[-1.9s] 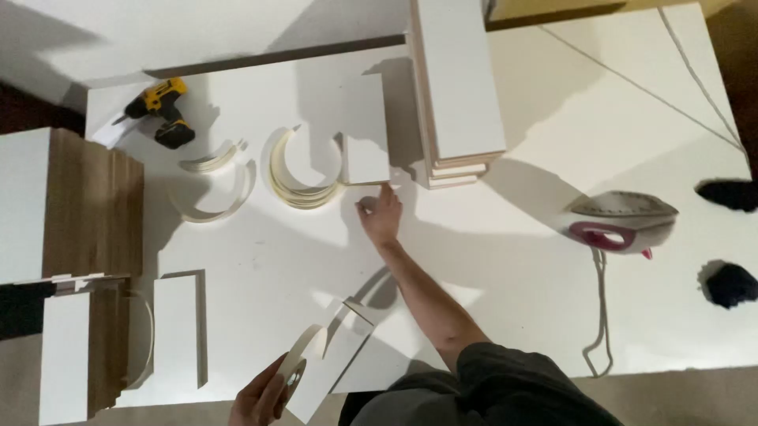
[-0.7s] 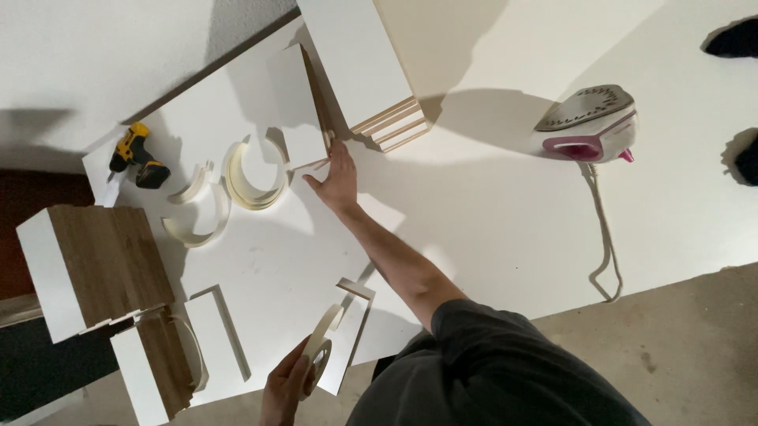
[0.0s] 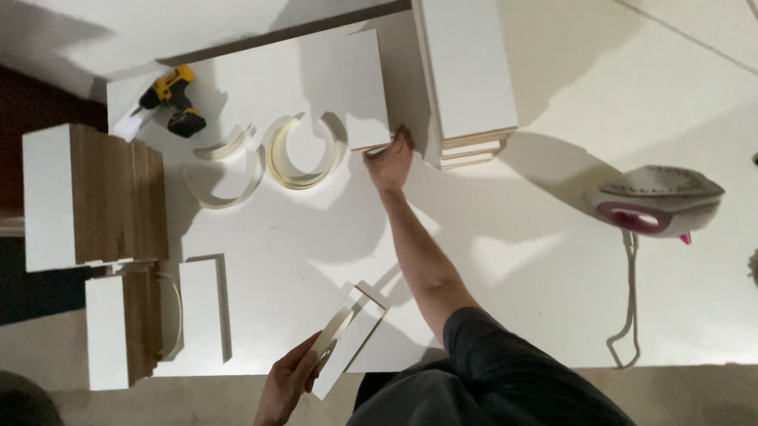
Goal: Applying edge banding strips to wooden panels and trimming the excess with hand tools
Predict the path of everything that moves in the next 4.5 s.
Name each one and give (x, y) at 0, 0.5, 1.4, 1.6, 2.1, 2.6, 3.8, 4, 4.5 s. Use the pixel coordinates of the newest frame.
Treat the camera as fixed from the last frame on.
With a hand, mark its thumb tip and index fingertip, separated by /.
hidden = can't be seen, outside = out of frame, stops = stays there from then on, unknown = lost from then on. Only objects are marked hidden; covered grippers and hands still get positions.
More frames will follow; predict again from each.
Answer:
stack of small white panels: (362, 92) (296, 77) (252, 74) (251, 80) (288, 146) stops
roll of white edge banding: (320, 353) (288, 341) (286, 327) (284, 332) (288, 354) outside (310, 380) (311, 378) (274, 408)
left hand: (315, 351)/(325, 332) (277, 349)/(295, 329) (281, 350)/(290, 333) (280, 349)/(290, 330) (263, 384)/(281, 360) outside (314, 368)/(317, 375) (314, 367)/(318, 374) (276, 395)/(281, 395)
right hand: (366, 152)/(402, 125) (343, 119)/(346, 68) (254, 76)/(269, 62) (257, 83)/(271, 69) (303, 282)/(300, 307) (356, 364)/(345, 369) (375, 276)/(375, 270) (374, 280)/(373, 274) (321, 405)/(315, 399)

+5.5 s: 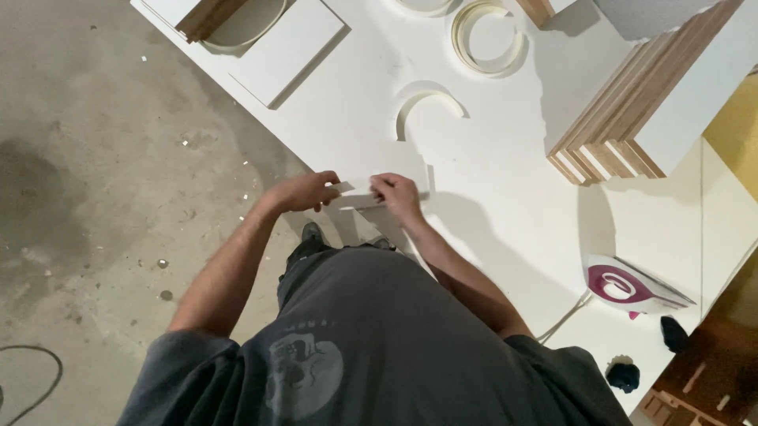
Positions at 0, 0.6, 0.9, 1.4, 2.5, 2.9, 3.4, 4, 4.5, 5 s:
roll of white edge banding: (329, 194) (302, 188) (303, 187) (292, 173) (301, 191) (304, 187) (296, 185) (332, 195) (317, 197) (300, 186)
curled edge banding strip: hidden hidden hidden (348, 189) (412, 96) stops
curled edge banding strip: hidden hidden hidden hidden hidden hidden (322, 229) (441, 101) stops
left hand: (334, 195)/(334, 189) (314, 186)/(313, 187) (314, 188)/(313, 190) (305, 166)/(301, 168) (314, 190)/(312, 191) (313, 188)/(313, 190) (308, 178)/(301, 181) (339, 190)/(343, 185) (328, 193)/(325, 194) (311, 185)/(309, 185)
right hand: (375, 180)/(375, 181) (427, 173)/(427, 175) (426, 174)/(426, 176) (395, 189)/(393, 193) (426, 174)/(425, 177) (429, 174)/(428, 178) (355, 219)/(360, 219) (369, 180)/(370, 175) (397, 181)/(396, 182) (430, 174)/(429, 177)

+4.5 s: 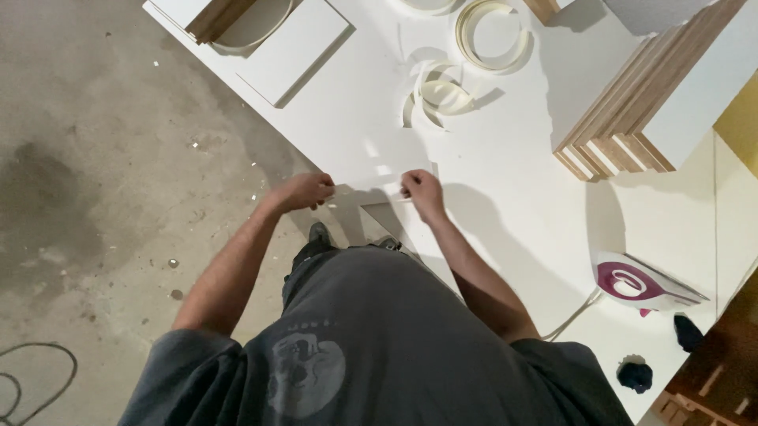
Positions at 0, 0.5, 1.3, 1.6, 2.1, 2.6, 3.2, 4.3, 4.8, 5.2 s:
roll of white edge banding: (323, 195) (307, 184) (303, 178) (310, 179) (341, 193) (314, 191) (313, 186) (346, 195) (311, 192) (310, 188)
curled edge banding strip: hidden hidden (366, 166) (430, 103) hidden hidden hidden hidden hidden hidden
curled edge banding strip: hidden hidden hidden hidden hidden hidden (379, 178) (430, 103) hidden hidden
left hand: (335, 191)/(332, 192) (318, 183)/(316, 183) (316, 170)/(312, 172) (313, 174)/(314, 165) (348, 192)/(348, 190) (325, 190)/(319, 197) (321, 189)/(318, 191) (352, 199)/(355, 190) (325, 190)/(322, 190) (322, 187)/(319, 189)
right hand: (403, 178)/(402, 180) (436, 172)/(435, 175) (420, 159)/(419, 160) (467, 128)/(469, 140) (377, 184)/(378, 184) (434, 173)/(433, 176) (433, 173)/(434, 174) (362, 190)/(362, 186) (430, 177)/(430, 177) (436, 173)/(435, 173)

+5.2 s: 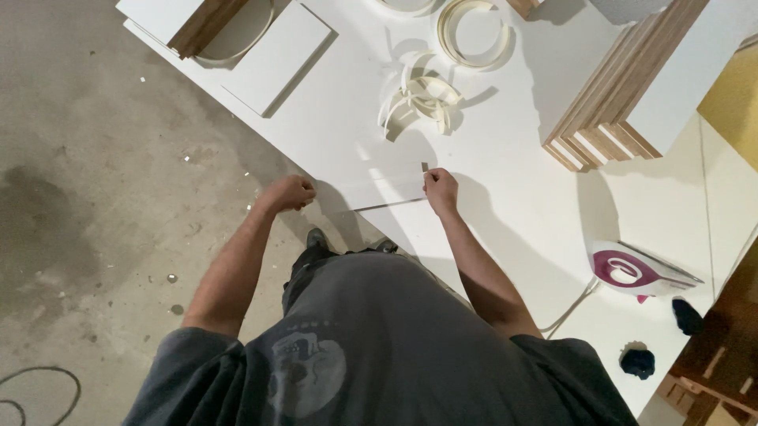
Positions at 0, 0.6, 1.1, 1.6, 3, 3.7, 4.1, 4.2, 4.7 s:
roll of white edge banding: (303, 196) (294, 191) (295, 185) (332, 201) (302, 197) (292, 178) (293, 170) stops
curled edge banding strip: hidden (334, 218) (431, 102) hidden hidden hidden hidden hidden hidden
curled edge banding strip: hidden hidden hidden hidden hidden (375, 159) (366, 146) (364, 142) (431, 95)
left hand: (315, 196)/(313, 197) (303, 187)/(299, 195) (295, 183)/(303, 173) (340, 205)/(341, 194) (310, 198)/(309, 199) (302, 178)/(302, 176) (301, 170)/(303, 169) (297, 167)/(298, 164) (282, 166)/(286, 160)
right hand: (427, 174)/(427, 174) (366, 214)/(368, 213) (456, 132)/(470, 137) (357, 195)/(358, 195) (424, 176)/(423, 177) (449, 144)/(447, 145) (437, 119)/(439, 118) (439, 113)/(441, 112) (475, 126)/(482, 124)

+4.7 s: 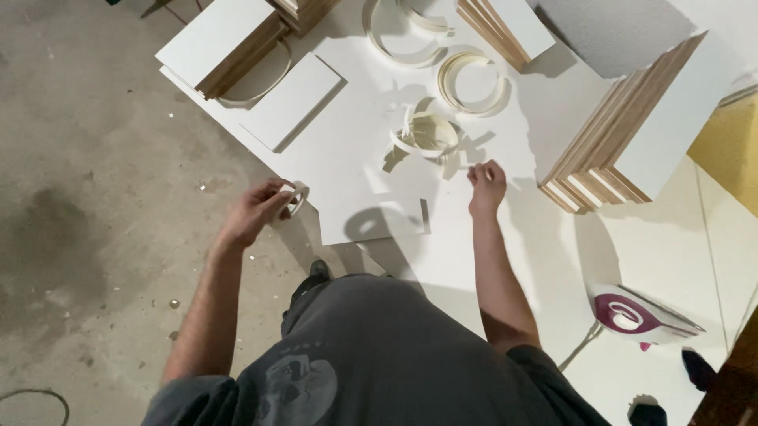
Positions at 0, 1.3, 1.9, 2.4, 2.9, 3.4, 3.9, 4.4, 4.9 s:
roll of white edge banding: (291, 200) (242, 241) (82, 193) outside outside outside outside outside outside
small white panel: (372, 221) (371, 204) (357, 196) stops
left hand: (287, 196)/(291, 190) (201, 228)/(216, 226) (91, 194)/(93, 174) outside outside outside outside outside outside
right hand: (474, 166)/(481, 164) (340, 225)/(351, 201) (88, 210)/(102, 206) outside outside outside outside outside outside

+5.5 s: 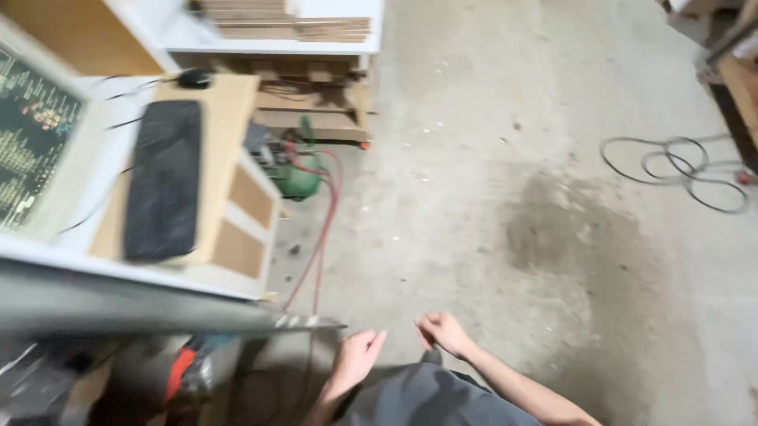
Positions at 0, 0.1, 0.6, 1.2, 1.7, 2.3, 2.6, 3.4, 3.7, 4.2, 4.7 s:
left hand: (382, 337)/(370, 347) (420, 302)/(421, 295) (441, 109)/(459, 122) outside outside outside outside outside outside outside outside
right hand: (418, 327)/(425, 335) (429, 289)/(425, 295) (449, 134)/(448, 111) (473, 18)/(476, 27) outside outside outside outside outside outside outside

